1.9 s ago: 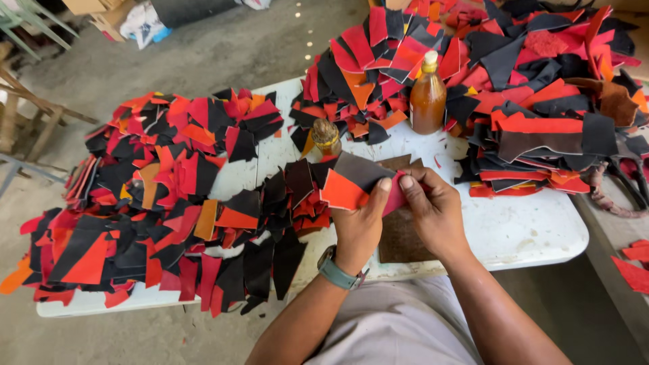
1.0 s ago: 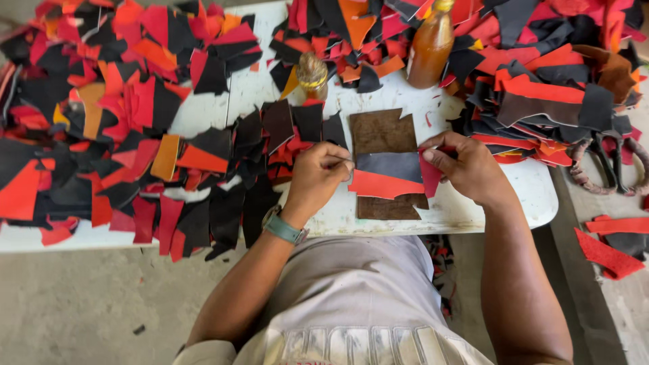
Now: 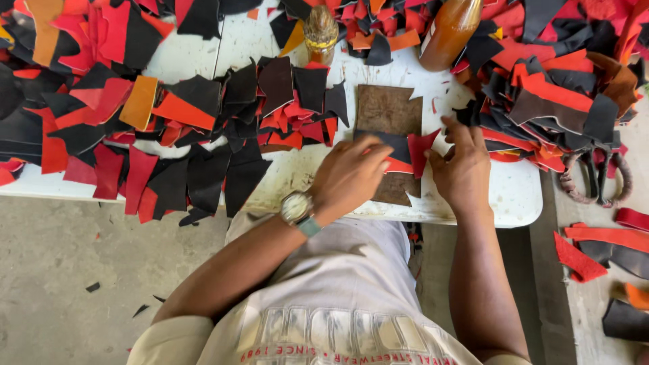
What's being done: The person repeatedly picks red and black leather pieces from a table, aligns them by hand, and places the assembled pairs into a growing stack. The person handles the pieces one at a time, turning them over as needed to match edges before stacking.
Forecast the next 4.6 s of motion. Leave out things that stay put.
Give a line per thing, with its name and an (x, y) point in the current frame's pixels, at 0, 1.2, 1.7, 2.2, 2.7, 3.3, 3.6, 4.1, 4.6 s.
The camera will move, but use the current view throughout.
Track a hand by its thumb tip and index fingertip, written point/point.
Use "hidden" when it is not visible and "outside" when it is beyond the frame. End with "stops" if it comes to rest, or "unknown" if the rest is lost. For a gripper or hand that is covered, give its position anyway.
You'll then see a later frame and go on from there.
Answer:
left hand: (382, 165)/(386, 152) (392, 171)/(395, 158) (391, 171)/(394, 156) (391, 170)/(393, 157) (389, 171)/(393, 157) (371, 205)/(373, 192) (354, 200)/(360, 192) (352, 200)/(358, 192) (355, 205)/(360, 193)
right hand: (431, 155)/(445, 130) (417, 151)/(415, 151) (408, 140)/(409, 141) (411, 144)/(410, 144) (418, 165)/(417, 161) (415, 143)/(432, 127) (420, 140)/(433, 135) (422, 133)/(432, 124) (442, 124)/(436, 122)

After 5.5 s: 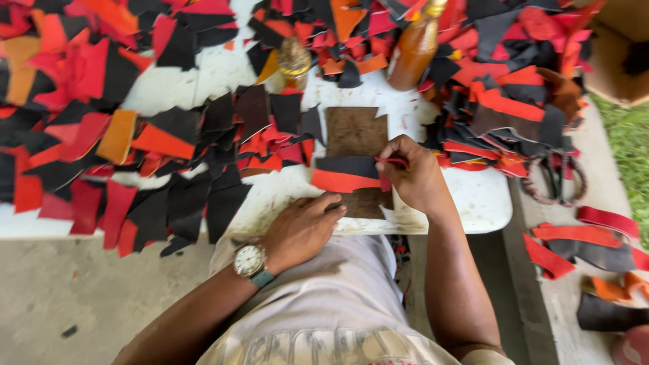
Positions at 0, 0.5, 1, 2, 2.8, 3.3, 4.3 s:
orange and black leather piece with crimson end: (354, 173) (513, 118) hidden hidden hidden (532, 89) (532, 89)
red and black two-tone leather piece: (58, 198) (58, 198) (57, 193) (54, 184) (42, 185) (269, 122) (299, 95)
short crimson leather strip: (85, 207) (85, 207) (78, 196) (63, 175) (79, 190) (285, 165) (332, 144)
left hand: (332, 226)/(341, 210) (337, 229)/(344, 210) (9, 147)/outside (80, 198)/(58, 186) outside (247, 158)/(238, 167) (284, 89)/(281, 85)
right hand: (386, 159)/(393, 152) (558, 105)/(581, 88) unknown

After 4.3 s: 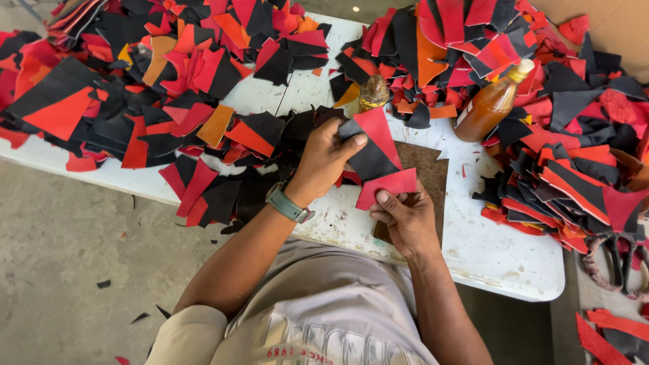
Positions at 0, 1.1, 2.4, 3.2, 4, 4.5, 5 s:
red and black two-tone leather piece: (372, 144) (369, 146) (369, 152) (378, 155) (376, 150) (374, 154) (372, 162)
short crimson leather strip: (387, 188) (371, 197) (369, 197) (421, 183) stops
left hand: (364, 138)/(361, 134) (364, 165)/(369, 147) (362, 166)/(368, 154) (392, 191)/(391, 166) (392, 180)/(389, 166) (392, 181)/(389, 166) (394, 185)/(390, 180)
right hand: (385, 194)/(391, 188) (383, 203)/(373, 198) (396, 202)/(368, 200) (406, 199)/(415, 178) (408, 193)/(417, 176) (405, 192)/(415, 177) (402, 190)/(414, 175)

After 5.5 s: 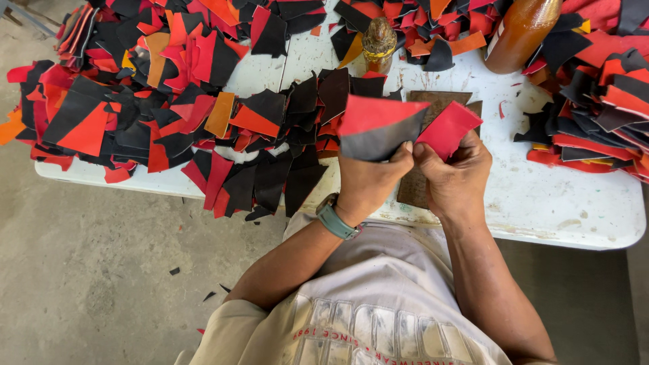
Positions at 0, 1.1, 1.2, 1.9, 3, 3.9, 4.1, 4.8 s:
red and black two-tone leather piece: (379, 127) (425, 146) (425, 147) (414, 159) (418, 153) (413, 136) (415, 152) (419, 158)
short crimson leather strip: (447, 132) (464, 148) (464, 148) (454, 161) (450, 164) (455, 124) (457, 134) (457, 144)
left hand: (411, 146)/(404, 144) (437, 150)/(442, 127) (436, 150)/(440, 124) (432, 147)/(431, 144) (433, 151)/(427, 150) (434, 132)/(429, 125) (434, 149)/(425, 137) (432, 165)/(426, 142)
right hand: (417, 147)/(430, 129) (455, 157)/(455, 142) (454, 157)/(455, 142) (450, 153)/(453, 145) (448, 150)/(447, 145) (451, 141)/(447, 141) (452, 144)/(448, 143) (449, 150)/(447, 149)

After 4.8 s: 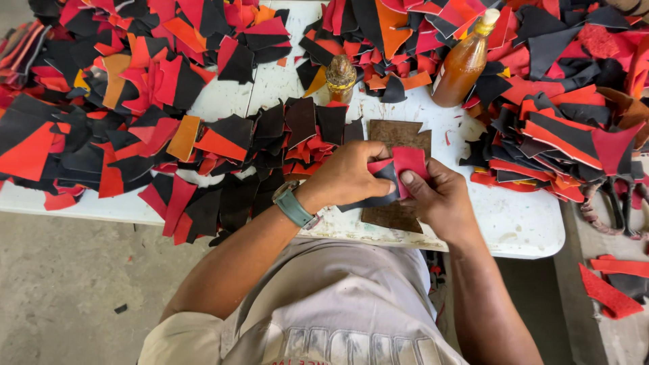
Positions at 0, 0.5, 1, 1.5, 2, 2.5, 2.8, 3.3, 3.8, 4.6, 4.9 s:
red and black two-tone leather piece: (378, 182) (398, 180) (387, 175) (390, 176) (392, 180) (387, 176) (390, 178) (388, 178) (389, 192) (388, 95) (381, 105)
short crimson leather strip: (410, 169) (414, 174) (410, 170) (410, 170) (409, 177) (409, 166) (409, 169) (413, 172) (422, 168) (438, 130) (425, 141)
left hand: (389, 188)/(383, 168) (395, 168)/(398, 156) (389, 192)/(395, 182) (388, 193)/(392, 186) (389, 192)/(393, 183) (390, 194)/(393, 184) (391, 194)/(395, 181) (390, 191)/(379, 155) (390, 185)/(381, 174) (397, 128)/(397, 129) (395, 137)/(398, 123)
right hand: (403, 175)/(402, 174) (419, 188)/(420, 184) (410, 171)/(409, 172) (405, 167)/(405, 165) (409, 167)/(409, 165) (399, 184)/(399, 164) (399, 200)/(401, 172) (414, 219)/(417, 211) (425, 200)/(446, 169) (425, 144)/(429, 124) (411, 156)/(411, 139)

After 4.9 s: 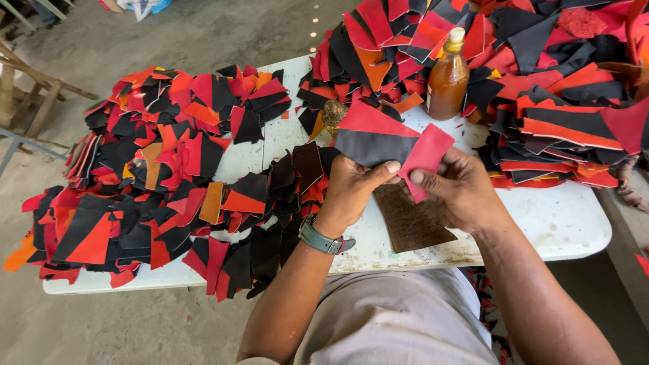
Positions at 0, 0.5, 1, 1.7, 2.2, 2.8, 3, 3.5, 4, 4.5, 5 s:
red and black two-tone leather piece: (374, 137) (382, 147) (382, 152) (410, 198) (408, 202) (499, 111) (561, 118) hidden hidden hidden hidden
short crimson leather strip: (425, 160) (424, 175) (421, 184) (451, 189) (448, 192) (575, 91) (634, 108) hidden hidden hidden hidden
long crimson leather strip: (215, 264) (215, 264) (215, 264) (215, 264) (215, 264) (215, 264) (215, 264) (215, 264) (215, 264) (215, 247) hidden
left hand: (394, 164)/(394, 150) (396, 181)/(393, 169) (391, 182)/(389, 175) (384, 208)/(382, 218) (385, 210)/(383, 220) (406, 244)/(385, 242) (407, 243)/(387, 235) (332, 221)/(325, 217) (175, 256)/(171, 259) (231, 253)/(212, 249) (214, 251)/(205, 250)
right hand: (416, 177)/(413, 161) (414, 190)/(412, 178) (407, 193)/(404, 191) (459, 193)/(460, 182) (473, 181)/(466, 180) (590, 111)/(603, 87) (648, 105)/outside (537, 164)/(544, 149) (327, 241)/(319, 232) (265, 292)/(236, 262) (274, 294)/(240, 262)

